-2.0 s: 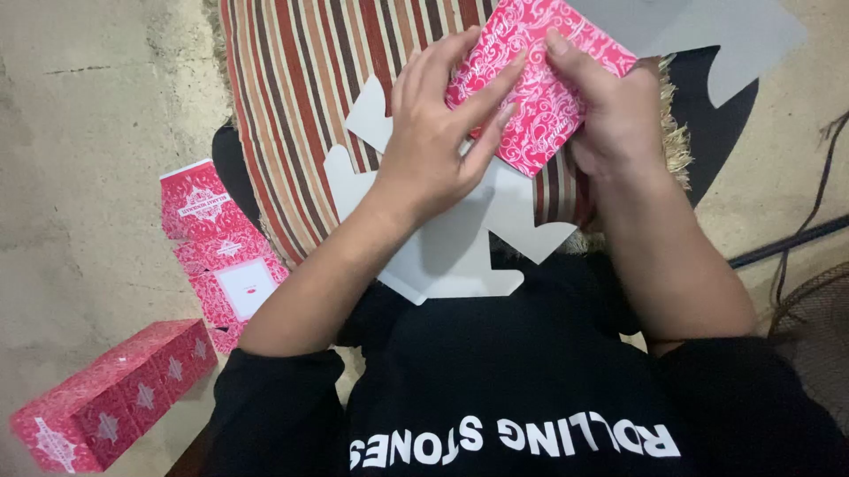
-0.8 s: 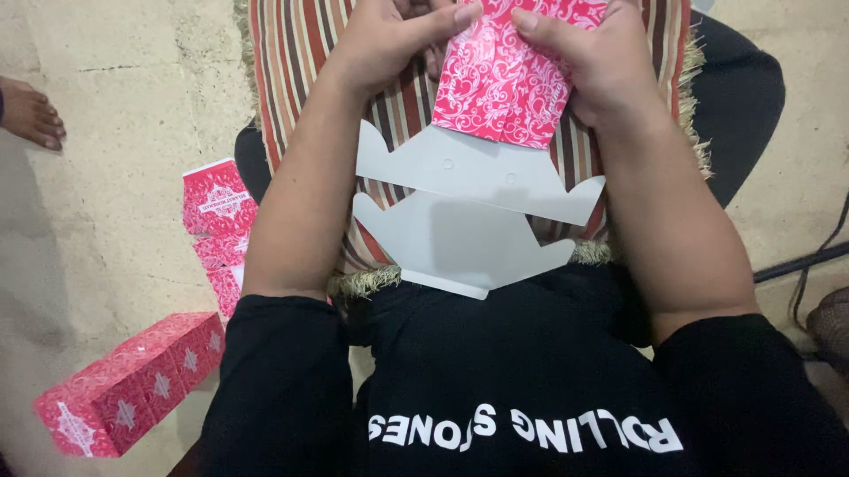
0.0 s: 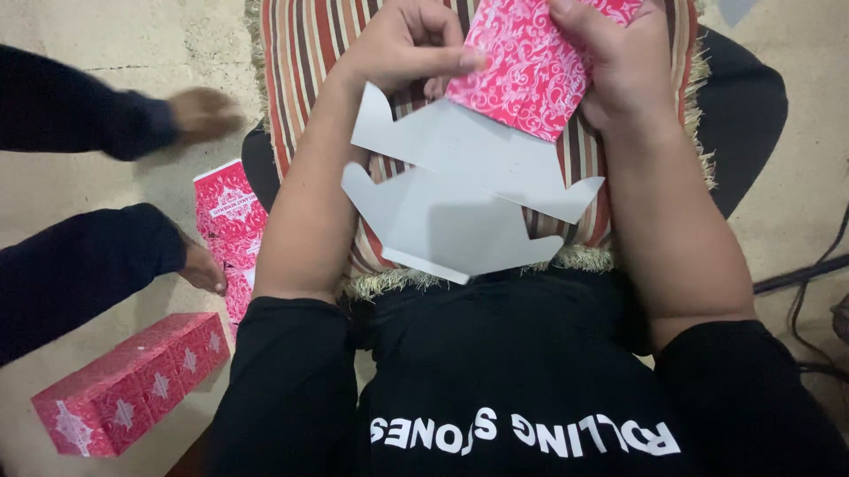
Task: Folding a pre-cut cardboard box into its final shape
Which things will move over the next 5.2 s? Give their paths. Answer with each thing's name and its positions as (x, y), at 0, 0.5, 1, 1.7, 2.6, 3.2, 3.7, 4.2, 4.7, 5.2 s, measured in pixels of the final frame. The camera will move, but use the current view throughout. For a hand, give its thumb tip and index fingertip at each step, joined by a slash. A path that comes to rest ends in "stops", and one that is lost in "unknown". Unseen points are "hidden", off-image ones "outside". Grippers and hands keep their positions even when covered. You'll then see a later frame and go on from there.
pink patterned cardboard box: (513, 106) (516, 92) (512, 91) (513, 88) (523, 64) (519, 51) (514, 55) (491, 55) (434, 95) (419, 90)
left hand: (482, 67)/(455, 73) (475, 76)/(432, 71) outside/(455, 35) (528, 174)/(505, 57) (524, 155)/(513, 40) (514, 158)/(506, 45) (510, 155)/(505, 44) (493, 151)/(493, 33) (449, 142)/(463, 39) (466, 109)/(439, 16)
right hand: (555, 7)/outside outside outside outside outside outside outside outside/(567, 49) (525, 202)/outside (527, 205)/(508, 54)

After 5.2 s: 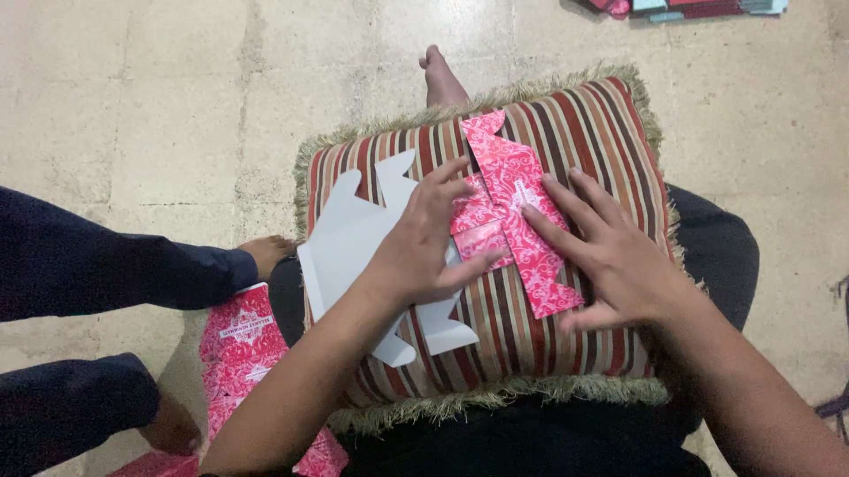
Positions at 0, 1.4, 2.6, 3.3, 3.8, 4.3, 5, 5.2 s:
pink patterned cardboard box: (458, 238) (477, 240) (478, 185) (481, 191) (478, 192) (467, 208) (472, 211) (506, 214)
left hand: (498, 254)/(475, 189) (529, 238)/(511, 158) (626, 158)/(602, 127) (629, 193)/(626, 168) (615, 231)/(614, 201) (586, 219)/(572, 170) (538, 312)/(530, 306) (542, 318)/(515, 295)
right hand: (554, 335)/(527, 214) (570, 308)/(583, 238) (594, 237)/(652, 152) (616, 213)/(676, 167) (627, 204)/(637, 165) (598, 212)/(609, 177) (587, 268)/(612, 253) (569, 304)/(589, 283)

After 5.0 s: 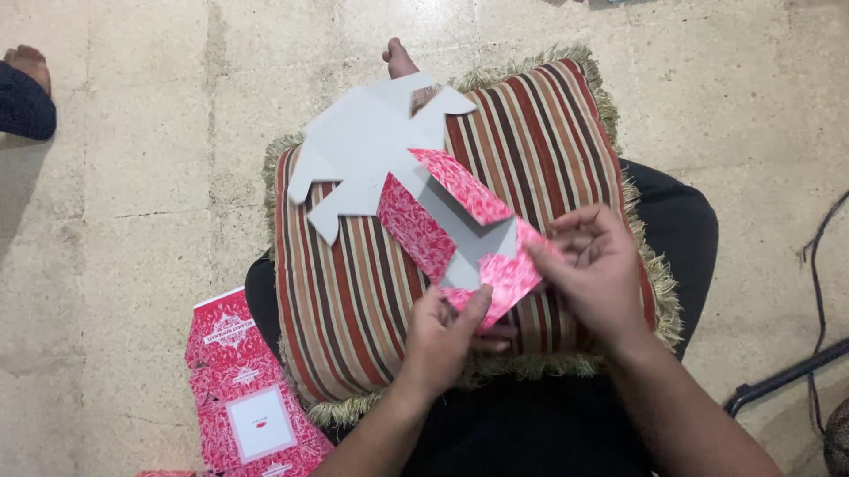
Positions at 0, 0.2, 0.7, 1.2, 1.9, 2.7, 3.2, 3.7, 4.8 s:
pink patterned cardboard box: (418, 199) (451, 200) (454, 184) (443, 183) (439, 185) (463, 187) (476, 190) (499, 182) (446, 210)
left hand: (485, 292)/(483, 288) (487, 298)/(465, 278) (466, 281)/(447, 238) (450, 265)/(431, 237) (451, 279)/(430, 246) (449, 275)/(442, 248) (440, 270)/(440, 304) (455, 285)/(446, 316) (427, 265)/(395, 211)
right hand: (532, 246)/(554, 230) (517, 284)/(537, 262) (506, 244)/(507, 254) (491, 281)/(497, 297) (497, 279)/(492, 284) (483, 293)/(498, 222) (496, 290)/(517, 221) (500, 276)/(531, 210) (491, 382)/(538, 217)

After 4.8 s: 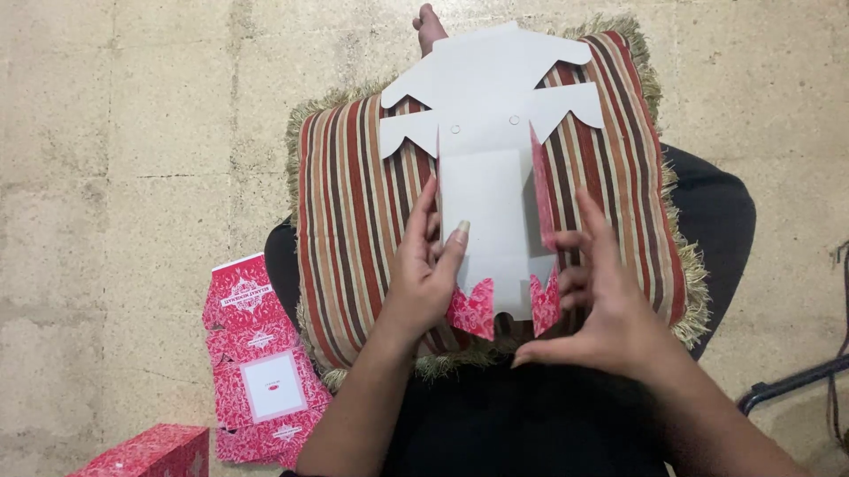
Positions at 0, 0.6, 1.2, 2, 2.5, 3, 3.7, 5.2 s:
pink patterned cardboard box: (487, 179) (488, 193) (482, 196) (462, 244) (448, 229) stops
left hand: (463, 234)/(432, 177) (452, 284)/(436, 196) (464, 257)/(502, 183) (503, 188)/(507, 184) (492, 193)/(499, 188) (497, 188)/(503, 177) (500, 168)/(512, 156) (516, 185)/(508, 169)
right hand: (521, 358)/(583, 191) (593, 283)/(564, 226) (574, 290)/(541, 236) (623, 201)/(621, 195) (573, 196)/(560, 195) (568, 184)/(545, 187) (556, 185)/(541, 153) (538, 191)/(531, 166)

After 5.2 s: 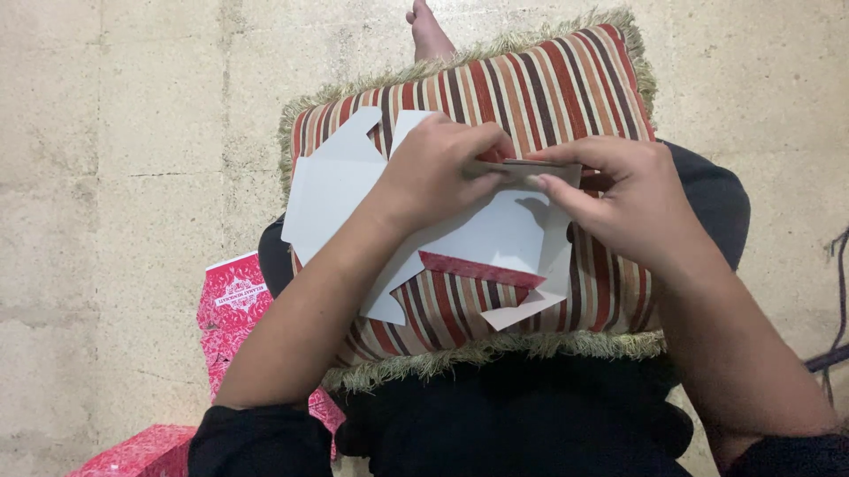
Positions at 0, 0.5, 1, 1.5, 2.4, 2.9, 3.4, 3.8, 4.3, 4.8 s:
pink patterned cardboard box: (440, 225) (434, 224) (436, 224) (440, 225) (438, 214) (437, 203) stops
left hand: (513, 179)/(505, 162) (507, 181)/(487, 171) (505, 181)/(481, 172) (503, 175)/(492, 172) (498, 150)/(479, 108) (491, 238)/(495, 232) (489, 229)/(494, 228) (495, 232)/(498, 229) (503, 253)/(505, 238) (511, 260)/(511, 235)
right hand: (535, 185)/(528, 159) (538, 173)/(551, 179) (543, 173)/(550, 178) (531, 169)/(541, 170) (540, 270)/(536, 254) (553, 237)/(563, 228) (562, 234)/(570, 225) (553, 238)/(551, 229) (560, 235)/(545, 228) (538, 246)/(531, 232)

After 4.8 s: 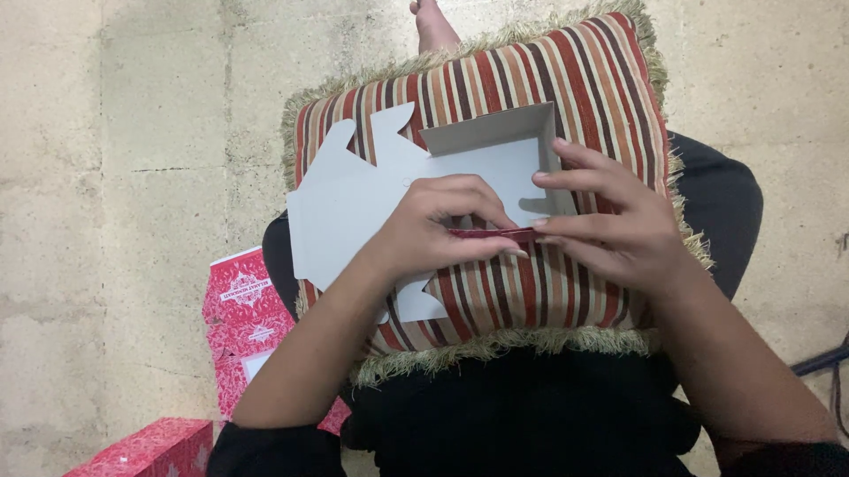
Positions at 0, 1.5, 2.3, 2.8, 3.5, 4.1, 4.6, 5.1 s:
pink patterned cardboard box: (438, 199) (435, 193) (434, 189) (435, 187) (427, 188) (435, 177) (431, 176) (428, 167)
left hand: (518, 255)/(517, 230) (515, 245)/(512, 239) (409, 320)/(400, 234) (340, 267)/(258, 234) (280, 230)/(277, 206) (285, 303)/(341, 212) (460, 338)/(452, 284) (475, 256)/(448, 218)
right hand: (545, 241)/(537, 227) (549, 234)/(559, 229) (542, 239)/(552, 226) (545, 233)/(552, 230) (546, 233)/(554, 225) (539, 228)/(546, 220) (534, 218)/(542, 212) (527, 229)/(532, 220)

